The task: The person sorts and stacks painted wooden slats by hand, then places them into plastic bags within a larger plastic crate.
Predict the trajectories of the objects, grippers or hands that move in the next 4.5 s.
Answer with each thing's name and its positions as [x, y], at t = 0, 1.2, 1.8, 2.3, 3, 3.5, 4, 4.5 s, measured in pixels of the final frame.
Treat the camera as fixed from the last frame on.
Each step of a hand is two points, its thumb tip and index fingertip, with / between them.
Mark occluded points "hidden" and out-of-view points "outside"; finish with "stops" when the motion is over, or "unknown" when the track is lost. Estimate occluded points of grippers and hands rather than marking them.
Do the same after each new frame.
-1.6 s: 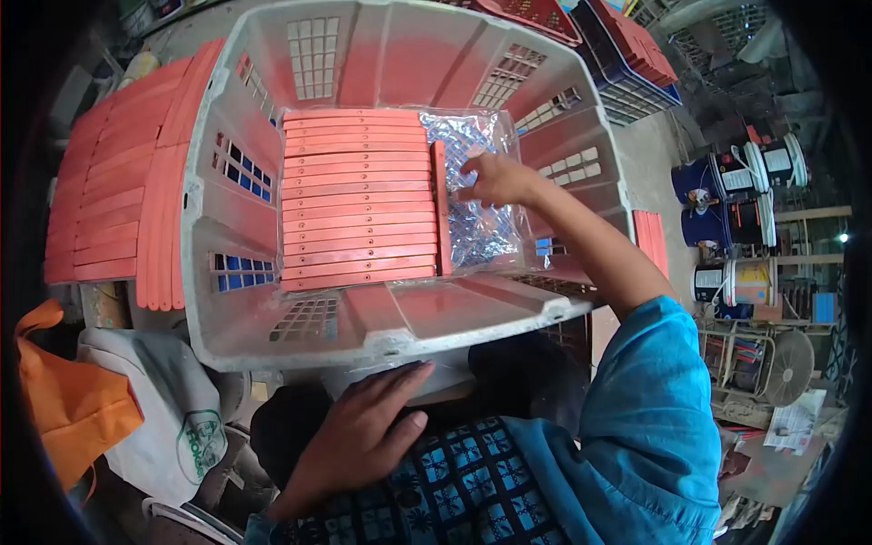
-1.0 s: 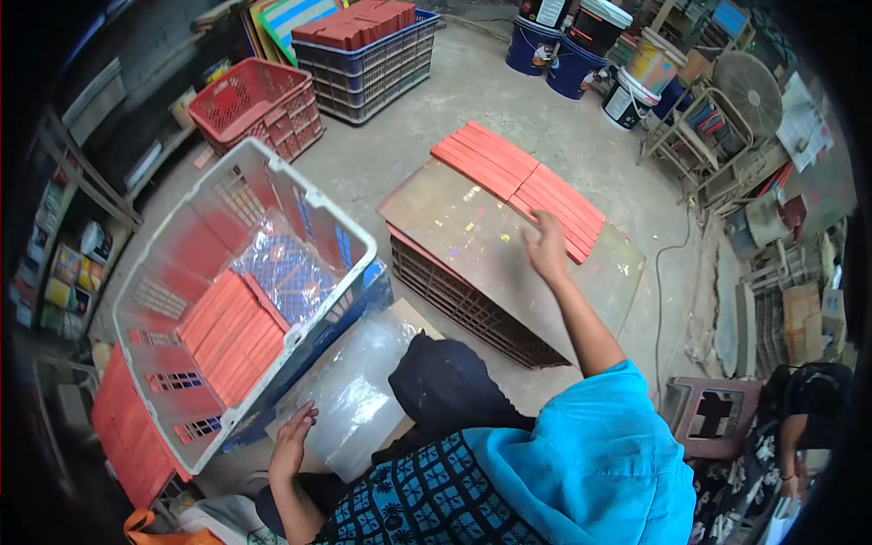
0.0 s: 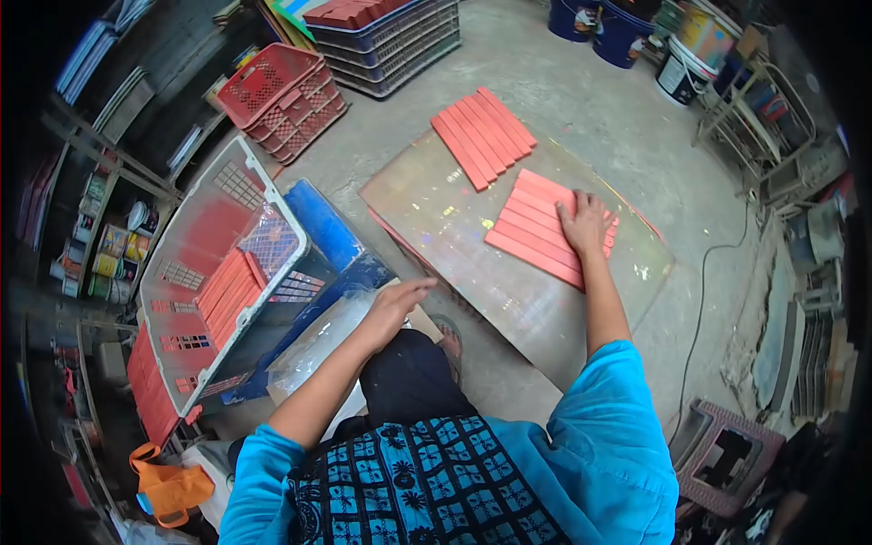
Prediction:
red wooden slat: [534, 259] [544, 307] stops
red wooden slat: [538, 248] [546, 267] [552, 296] stops
red wooden slat: [544, 237] [551, 255] [551, 255] [552, 265] [556, 287] stops
red wooden slat: [549, 226] [555, 243] [555, 243] [555, 243] [555, 245] [562, 281] stops
red wooden slat: [555, 217] [558, 231] [558, 231] [558, 231] [558, 231] [558, 231] [559, 245] [561, 270]
left hand: [423, 293]/[435, 284] [486, 261]/[480, 251] [495, 261]/[499, 266] [492, 239]/[492, 234] [498, 234]/[496, 222] [501, 237]/[504, 230] [499, 216]/[508, 217] [511, 230]/[511, 228]
right hand: [560, 207]/[578, 193] [608, 324]/[615, 303] [607, 326]/[610, 315] [605, 286]/[607, 279] [607, 268]/[609, 258] [618, 303]/[619, 288] [614, 270]/[618, 262] [619, 278]/[628, 271]

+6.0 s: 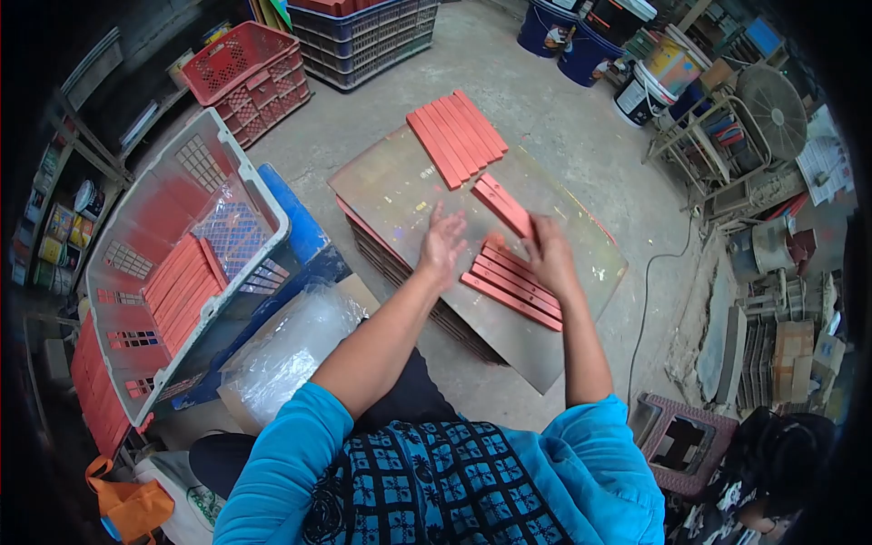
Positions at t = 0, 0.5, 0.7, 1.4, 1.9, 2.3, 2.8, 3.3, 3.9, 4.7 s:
red wooden slat: [510, 301] [507, 299] [502, 292] [169, 197] [223, 246] [234, 261] [231, 263] stops
red wooden slat: [515, 292] [514, 287] [511, 283] [195, 169] [232, 237] [244, 253] [241, 256] [241, 258] [236, 260] [232, 262]
red wooden slat: [519, 283] [520, 280] [515, 276] [180, 176] [230, 235] [243, 250] [242, 253] [243, 254] [239, 255] [236, 257]
red wooden slat: [523, 275] [523, 274] [518, 270] [172, 178] [229, 233] [242, 248] stops
red wooden slat: [526, 268] [527, 267] [521, 265] [142, 200] [221, 236] [235, 249] stops
pair of red wooden slats: [507, 208] [534, 260] [526, 256] [163, 178] [226, 230] [239, 242] stops
left hand: [446, 215]/[443, 204] [433, 221]/[436, 211] [434, 233]/[439, 215] [267, 393]/[276, 376] [191, 432]/[190, 398] [184, 417]/[185, 386] [184, 412]/[187, 381] [184, 401]/[184, 371] stops
right hand: [525, 241]/[530, 215] [520, 316]/[523, 251] [519, 313]/[518, 251] [149, 247]/[178, 130] [207, 260]/[228, 208] [223, 274]/[237, 215] [220, 261]/[234, 224] [216, 240]/[203, 237] [234, 282]/[229, 227] [214, 238]/[204, 228]

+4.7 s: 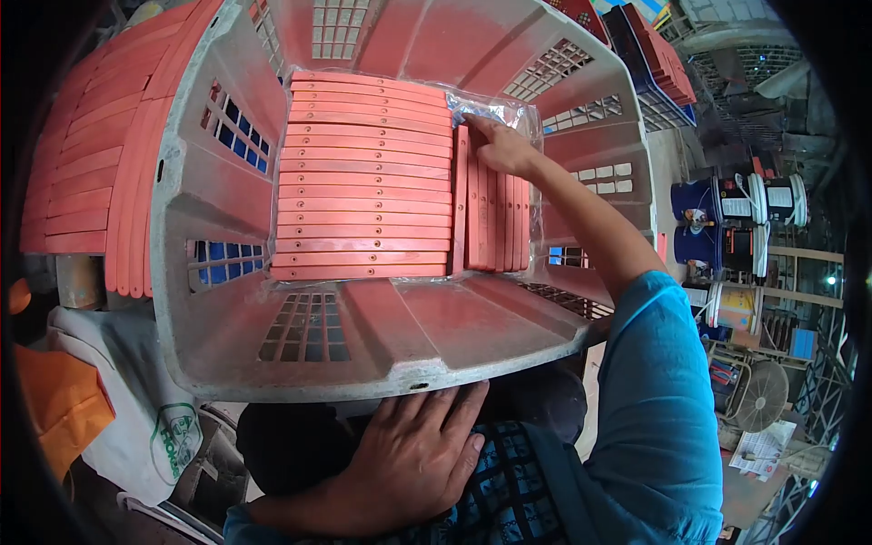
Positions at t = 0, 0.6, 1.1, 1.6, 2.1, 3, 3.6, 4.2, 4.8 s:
red wooden slat: [640, 268] [640, 268] [640, 268] [640, 268] [640, 268] [636, 268] [656, 331] [519, 446] [512, 467]
red wooden slat: [644, 269] [644, 269] [644, 269] [644, 269] [644, 269] [641, 269] [660, 330] [553, 433] [529, 455]
left hand: [476, 440]/[478, 382] [478, 442]/[482, 384] [487, 446]/[490, 387] [489, 441]/[495, 386] [482, 406]/[475, 363] [470, 357]/[429, 354] [478, 392]/[470, 357] [526, 493]/[542, 435] [519, 502]/[530, 446]
right hand: [482, 147]/[468, 114] [489, 176]/[489, 125] [520, 154]/[517, 132] [574, 124]/[567, 95] [638, 276]/[654, 276] [638, 233]/[651, 232] [668, 323]/[678, 320] [577, 454]/[592, 411] [551, 500]/[587, 456]

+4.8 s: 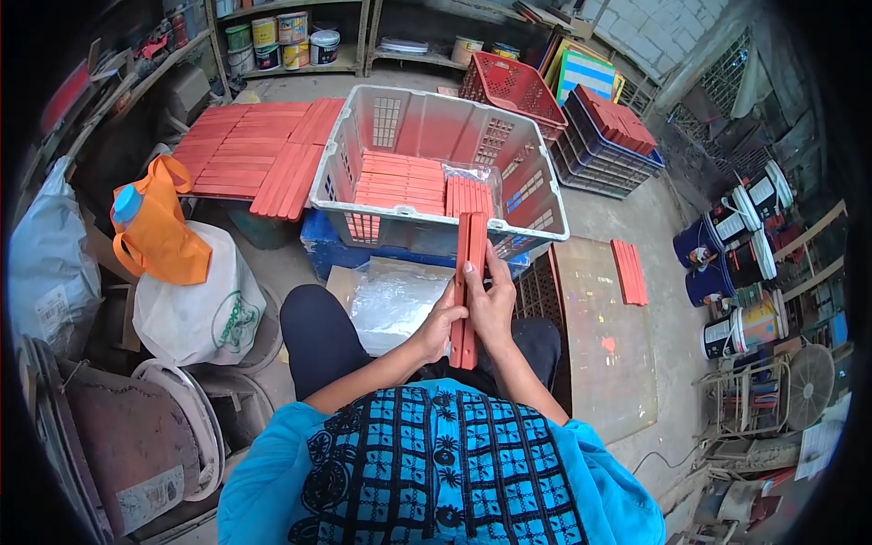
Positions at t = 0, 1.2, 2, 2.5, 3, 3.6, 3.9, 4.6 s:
red wooden slat: [461, 290] [489, 141] [418, 110] [306, 81] [305, 200] [293, 200] stops
red wooden slat: [474, 290] [492, 138] [429, 95] [350, 73] [433, 108] [486, 175] [496, 213] [495, 216]
left hand: [467, 314]/[467, 267] [417, 239]/[428, 217] [416, 203]/[417, 198] [407, 234]/[389, 186] [377, 210]/[313, 191] [376, 208]/[341, 188] stops
right hand: [470, 266]/[488, 243] [491, 133]/[500, 97] [421, 112]/[426, 71] [377, 125]/[366, 87] [438, 110]/[437, 76] [488, 159]/[484, 139] [493, 188]/[492, 177] [493, 189]/[491, 193]

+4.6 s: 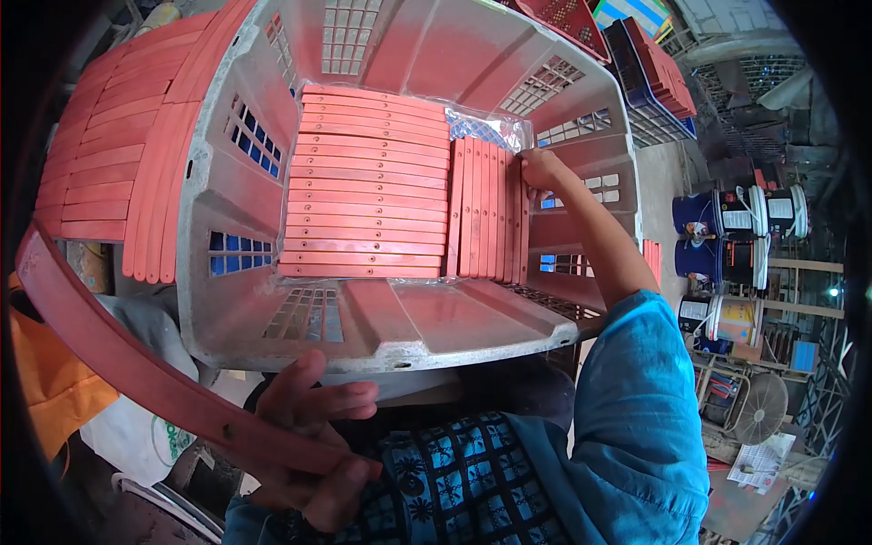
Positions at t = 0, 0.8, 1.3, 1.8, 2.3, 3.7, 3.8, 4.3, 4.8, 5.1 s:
red wooden slat: [166, 395] [677, 427] [608, 390] [600, 395] stops
clear plastic bag: [412, 380] [412, 380] [412, 380] [412, 380] [419, 380] [399, 368] [399, 364] [456, 463] [559, 523] [563, 517]
clear plastic bag: hidden hidden hidden hidden [405, 359] [393, 346] [394, 342] [428, 411] [510, 452] [515, 446]
left hand: [364, 467]/[254, 356] [482, 491]/[511, 435] [388, 403]/[381, 390] [397, 420]/[384, 407] [398, 383]/[381, 365] [399, 397]/[397, 380] [393, 386]/[393, 364] [448, 414]/[441, 403] [484, 476]/[476, 446] [476, 468]/[484, 437]
right hand: [525, 166]/[519, 166] [616, 439]/[617, 411] [601, 392]/[612, 387] [434, 337]/[465, 306] [450, 351]/[449, 347] [444, 332]/[439, 309] [445, 330]/[440, 324] [488, 424]/[485, 405] [576, 449]/[572, 428] [567, 457]/[570, 427]

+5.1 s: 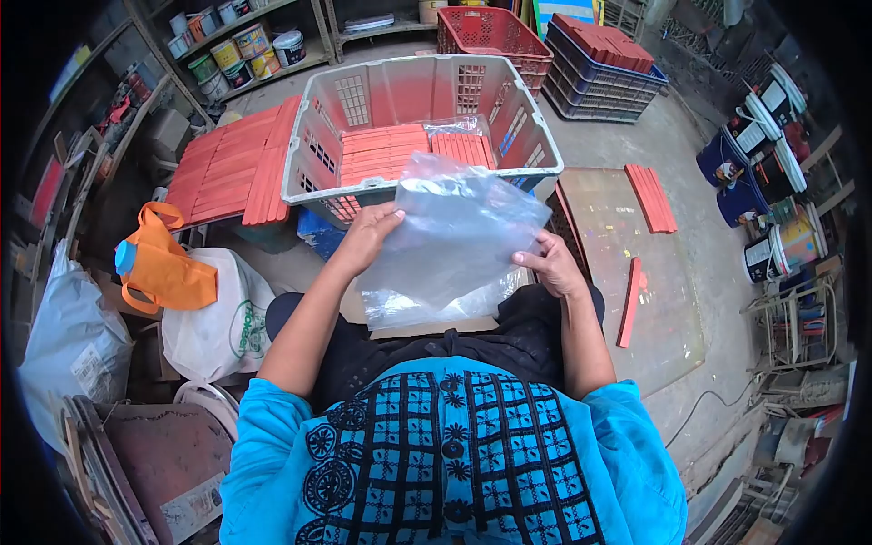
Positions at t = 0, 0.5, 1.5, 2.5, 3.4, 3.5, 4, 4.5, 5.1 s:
clear plastic bag: [461, 229] [426, 226] [395, 179] [370, 171] [359, 155] [369, 162] [366, 160] [369, 167] [338, 94]
clear plastic bag: [452, 234] [419, 230] [257, 231] [254, 224] [257, 228] [256, 226] [258, 233] [260, 232] [261, 167]
left hand: [401, 215]/[415, 213] [360, 210]/[377, 200] [204, 258]/[208, 237] [207, 240]/[217, 219] [207, 245]/[217, 223] [207, 242]/[217, 220] [209, 243]/[219, 222] [209, 241]/[219, 221] [210, 197]/[224, 170]
right hand: [514, 253]/[509, 231] [488, 249]/[477, 241] [399, 128]/[397, 126] [393, 152]/[394, 154] [364, 177]/[343, 155] [378, 195]/[354, 175] [361, 207]/[342, 182] [358, 177]/[350, 152] [326, 160]/[309, 102]

